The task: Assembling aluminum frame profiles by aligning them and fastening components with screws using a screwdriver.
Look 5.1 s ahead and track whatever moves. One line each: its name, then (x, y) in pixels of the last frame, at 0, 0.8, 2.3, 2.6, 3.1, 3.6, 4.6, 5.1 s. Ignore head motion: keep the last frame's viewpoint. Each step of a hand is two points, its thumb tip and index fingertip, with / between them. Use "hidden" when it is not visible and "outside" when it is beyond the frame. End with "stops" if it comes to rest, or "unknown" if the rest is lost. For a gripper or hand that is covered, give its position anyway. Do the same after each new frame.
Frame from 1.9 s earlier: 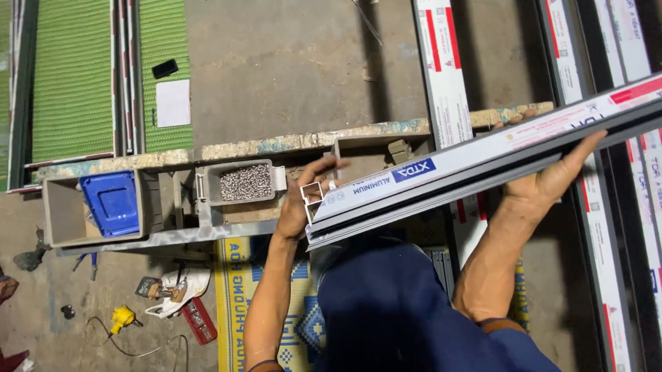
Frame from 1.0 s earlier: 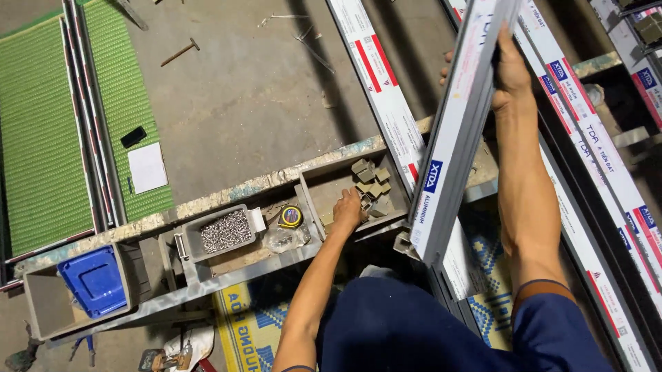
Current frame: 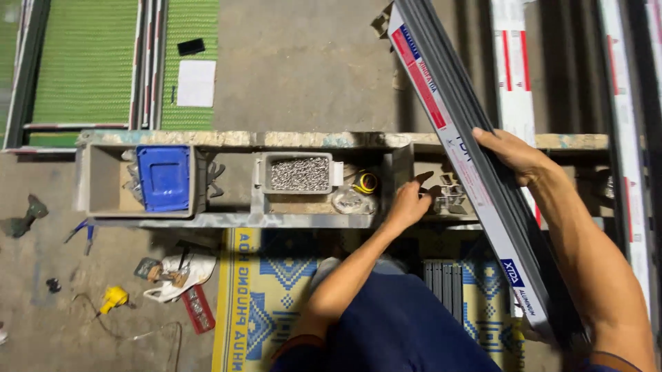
grey aluminum profile with white label film: (478, 163) (265, 141) (220, 162) stops
orange T-handle screwdriver: hidden (282, 128) (369, 164) (374, 156) (334, 134) (312, 85) (272, 57) (269, 49)
small silver screw: hidden hidden hidden hidden (281, 141) (264, 113) (230, 56) (228, 51)
left hand: (429, 194)/(424, 189) (263, 227)/(240, 213) (303, 182)/(303, 182) (303, 185)/(298, 183) (275, 138)/(282, 138) (259, 102)/(261, 103) (240, 72)/(243, 71) (238, 66)/(241, 70)
right hand: (467, 129)/(465, 147) (261, 119)/(273, 123) (370, 162)/(372, 159) (381, 153)/(381, 148) (344, 140)/(347, 131) (317, 90)/(312, 86) (280, 62)/(274, 49) (282, 56)/(276, 50)

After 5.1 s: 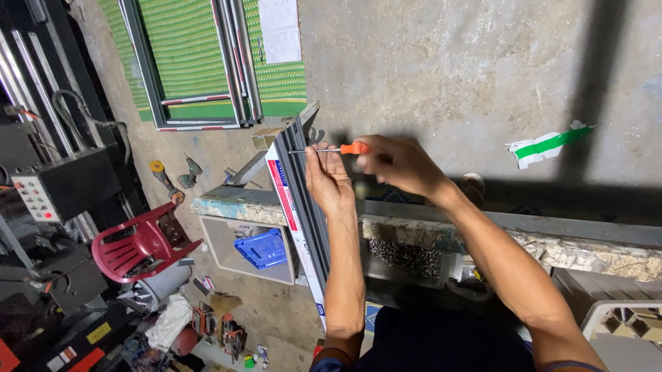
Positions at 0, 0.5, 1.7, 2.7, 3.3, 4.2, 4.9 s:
orange T-handle screwdriver: (344, 149) (343, 149) (348, 151) (351, 158) (527, 217) (465, 277) (408, 232)
left hand: (307, 152)/(314, 146) (298, 165)/(239, 138) (298, 165)/(246, 136) (301, 166)/(252, 135) (416, 271)/(406, 253) (383, 258)/(382, 248) (338, 211)/(343, 199)
right hand: (364, 165)/(356, 140) (365, 137)/(348, 140) (369, 145)/(356, 137) (362, 143)/(358, 153) (555, 230)/(547, 198) (480, 285)/(475, 257) (419, 244)/(409, 228)

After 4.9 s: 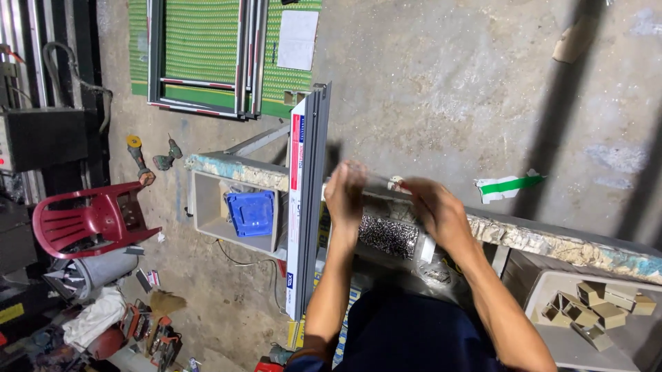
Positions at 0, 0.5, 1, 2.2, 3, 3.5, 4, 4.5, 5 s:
grey aluminum profile with white label film: (306, 202) (306, 202) (306, 202) (306, 202) (306, 202) (323, 205) (321, 205) (312, 213) (303, 216)
orange T-handle screwdriver: (401, 186) (372, 125) (370, 119) (365, 116) (373, 107) (374, 110) (375, 113) (378, 116) (395, 115)
left hand: (338, 171)/(343, 164) (320, 121)/(322, 118) (322, 121)/(320, 117) (349, 124)/(352, 124) (353, 121)/(352, 116) (305, 96)/(292, 88) (321, 95)/(296, 89) (313, 95)/(294, 96) (307, 105)/(282, 104)
right hand: (409, 197)/(403, 182) (382, 129)/(378, 116) (378, 124)/(374, 109) (393, 122)/(382, 101) (389, 106)/(387, 103) (384, 109)/(395, 123) (384, 114)/(381, 106) (375, 114)/(388, 92) (401, 114)/(405, 117)

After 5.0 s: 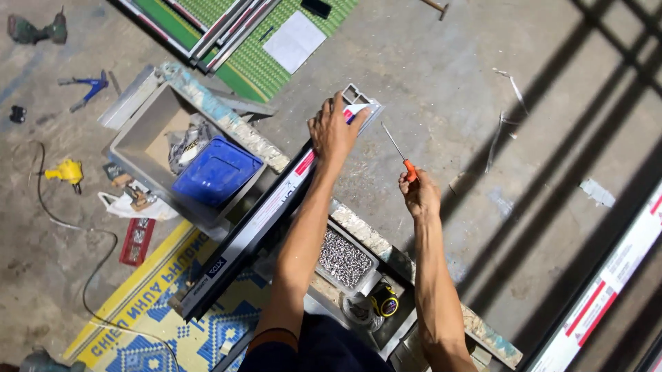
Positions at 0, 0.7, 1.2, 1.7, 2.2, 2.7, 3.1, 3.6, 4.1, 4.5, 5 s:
grey aluminum profile with white label film: (277, 205) (291, 195) (291, 195) (291, 195) (291, 195) (295, 182) (293, 185) (296, 172) (298, 168) (300, 174) (304, 186)
orange T-handle screwdriver: (408, 164) (450, 276) (357, 339) outside (253, 349) (244, 359) (232, 365) (229, 368) (234, 365) (232, 355) (235, 355)
metal corner connector: (176, 303) (181, 300) (184, 298) (184, 298) (184, 298) hidden hidden hidden (155, 285) (157, 291) (164, 306)
small silver screw: hidden hidden hidden (206, 349) (226, 312) (204, 331) (191, 348) hidden hidden hidden hidden
left hand: (366, 112)/(338, 94) (339, 252)/(345, 262) (304, 303)/(306, 299) (198, 346)/(211, 341) (171, 307)/(162, 290) (171, 289)/(182, 286) (158, 293)/(175, 296) (155, 289)/(164, 289) (162, 288)/(165, 280) (164, 298)/(166, 287) (172, 308)/(174, 297)
right hand: (415, 167)/(413, 171) (454, 287)/(452, 273) (361, 348)/(362, 337) outside (258, 360)/(266, 347) (247, 369)/(253, 358) outside/(241, 363) outside/(236, 357) (242, 370)/outside (243, 364)/(234, 363) (242, 371)/(244, 351)

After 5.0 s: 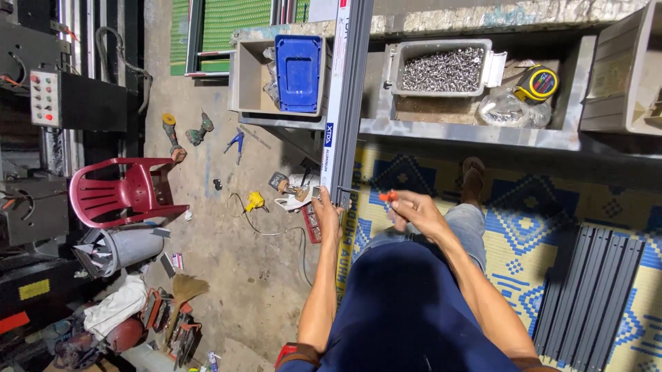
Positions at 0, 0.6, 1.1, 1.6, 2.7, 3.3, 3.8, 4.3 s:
orange T-handle screwdriver: (382, 196) (377, 199) (375, 202) (388, 194) (511, 152) (509, 197) (466, 200) (439, 214)
small silver screw: hidden hidden hidden hidden hidden hidden (407, 147) (383, 176)
left hand: (320, 188)/(323, 190) (318, 188)/(320, 189) (318, 189)/(315, 192) (330, 187)/(322, 192) (426, 69)/(429, 61) (439, 87)/(441, 85) (401, 139)/(401, 142) (379, 168)/(384, 170)
right hand: (394, 205)/(389, 193) (391, 202)/(389, 199) (382, 209)/(383, 202) (397, 201)/(393, 191) (516, 163)/(520, 164) (507, 205)/(512, 201) (475, 213)/(479, 202) (451, 226)/(452, 219)

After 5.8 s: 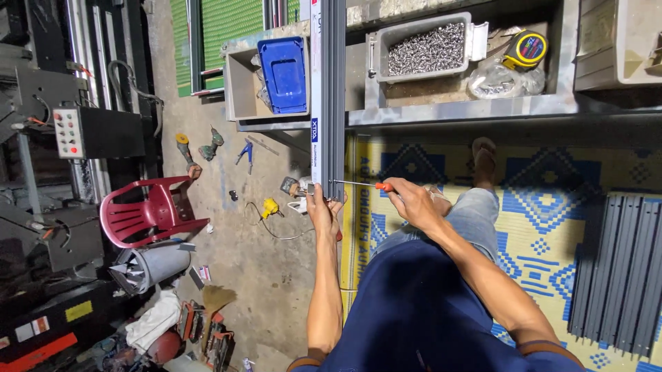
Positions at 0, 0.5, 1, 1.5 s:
right hand: (389, 192)/(383, 185) (392, 175)/(386, 173) (396, 174)/(390, 174) (394, 176)/(402, 166)

